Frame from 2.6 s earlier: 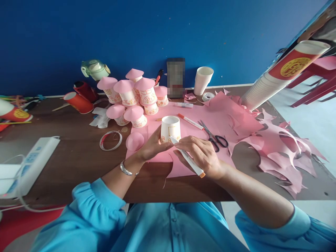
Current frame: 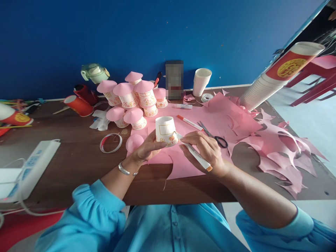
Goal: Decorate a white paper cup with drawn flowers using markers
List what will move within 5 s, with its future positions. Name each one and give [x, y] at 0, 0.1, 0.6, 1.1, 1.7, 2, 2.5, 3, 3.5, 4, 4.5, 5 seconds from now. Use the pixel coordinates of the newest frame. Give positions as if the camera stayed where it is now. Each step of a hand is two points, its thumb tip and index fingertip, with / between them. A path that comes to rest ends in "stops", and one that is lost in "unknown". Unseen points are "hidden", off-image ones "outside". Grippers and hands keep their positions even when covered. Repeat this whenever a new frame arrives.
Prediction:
white marker with orange end: [196, 154] [196, 154] [196, 152] [196, 153] [195, 154] [192, 156] [186, 157] [191, 154] [193, 151] [196, 155] [192, 154] [192, 154]
left hand: [168, 143]/[173, 133] [168, 143]/[173, 132] [167, 139]/[173, 129] [167, 140]/[173, 132] [169, 140]/[172, 134] [175, 142]/[174, 129] [179, 143]/[172, 131] [176, 141]/[172, 129] [174, 142]/[174, 132] [173, 142]/[173, 131] [176, 143]/[173, 132] [176, 143]/[173, 132]
right hand: [184, 144]/[180, 143] [185, 144]/[181, 144] [184, 145]/[183, 141] [184, 144]/[182, 143] [184, 145]/[181, 144] [182, 148]/[178, 145] [178, 149]/[172, 146] [182, 146]/[178, 144] [184, 144]/[180, 141] [184, 147]/[180, 144] stops

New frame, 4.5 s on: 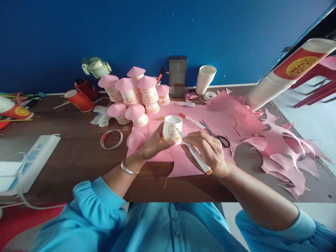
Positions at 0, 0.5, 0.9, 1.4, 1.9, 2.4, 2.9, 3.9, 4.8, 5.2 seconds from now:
white paper cup with drawn flowers: [172, 129] [173, 129] [172, 128] [172, 128] [172, 126] [171, 129] [173, 130] [171, 127] [171, 125] [167, 122]
white marker with orange end: [195, 153] [195, 153] [193, 155] [193, 156] [201, 132] [194, 132] [194, 133] [194, 139] [193, 135] [198, 140]
left hand: [178, 140]/[175, 130] [178, 141]/[175, 130] [177, 140]/[175, 128] [177, 140]/[176, 125] [169, 134]/[174, 124] [173, 140]/[177, 129] [173, 143]/[180, 131] [174, 141]/[176, 126] [173, 139]/[175, 125] [170, 135]/[172, 122]
right hand: [185, 145]/[182, 141] [185, 145]/[182, 141] [185, 146]/[179, 143] [184, 146]/[179, 145] [187, 137]/[190, 124] [177, 145]/[184, 124] [181, 142]/[184, 125] [184, 141]/[182, 132] [183, 138]/[183, 129] [186, 141]/[183, 130]

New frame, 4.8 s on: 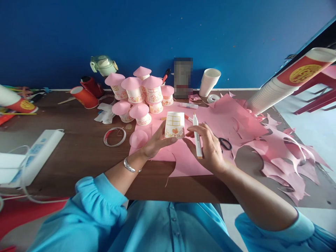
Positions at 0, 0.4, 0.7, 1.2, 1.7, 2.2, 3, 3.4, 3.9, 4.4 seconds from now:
white paper cup with drawn flowers: [175, 125] [171, 122] [171, 122] [175, 124] [177, 128] [172, 136] [170, 129] [170, 129] [171, 127] [168, 128]
white marker with orange end: [197, 136] [202, 140] [206, 145] [208, 141] [199, 132] [198, 128] [198, 127] [198, 127] [198, 127] [195, 130]
left hand: [177, 139]/[178, 125] [174, 134]/[176, 122] [168, 133]/[176, 118] [177, 138]/[178, 122] [182, 142]/[176, 122] [180, 142]/[176, 115] [160, 118]/[167, 109] [160, 117]/[163, 111] [174, 132]/[173, 118] [168, 124]/[169, 117]
right hand: [187, 138]/[187, 129] [190, 141]/[188, 130] [193, 145]/[189, 130] [196, 141]/[192, 128] [185, 138]/[187, 121] [188, 134]/[187, 120] [190, 133]/[187, 120] [191, 133]/[187, 121] [188, 135]/[186, 121] [182, 140]/[183, 124]

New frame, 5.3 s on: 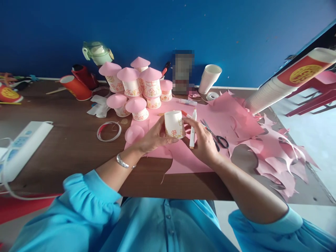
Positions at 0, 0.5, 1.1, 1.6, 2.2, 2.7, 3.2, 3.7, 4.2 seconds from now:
white marker with orange end: [193, 129] [212, 147] [202, 152] [201, 154] [199, 153] [201, 151] [200, 152] [204, 154] [201, 154]
right hand: [182, 136]/[182, 120] [197, 139]/[191, 130] [189, 143]/[187, 141] [187, 143]/[185, 143] [188, 141]/[186, 143] [189, 140]/[189, 142] [188, 141]/[187, 143] stops

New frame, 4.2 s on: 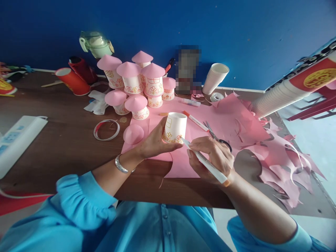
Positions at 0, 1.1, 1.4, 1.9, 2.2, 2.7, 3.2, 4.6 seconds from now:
white paper cup with drawn flowers: [175, 127] [176, 127] [171, 122] [172, 122] [172, 123] [172, 123] [172, 117] [176, 127]
left hand: [185, 147]/[178, 122] [185, 147]/[177, 124] [179, 136]/[177, 118] [178, 138]/[178, 118] [176, 140]/[176, 118] [178, 138]/[178, 118] [167, 125]/[178, 117] [177, 140]/[181, 127]
right hand: [191, 148]/[191, 150] [191, 146]/[188, 148] [192, 147]/[192, 148] [192, 147]/[191, 146] [192, 146]/[190, 146] [193, 146]/[191, 145] [190, 148]/[189, 143] [189, 149]/[187, 147]

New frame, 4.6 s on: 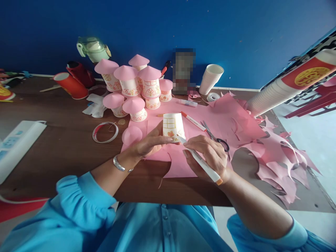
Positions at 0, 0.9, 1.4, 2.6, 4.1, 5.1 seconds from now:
left hand: [174, 140]/[178, 127] [175, 142]/[178, 134] [181, 143]/[179, 127] [185, 144]/[180, 127] [181, 140]/[177, 122] [184, 143]/[176, 128]

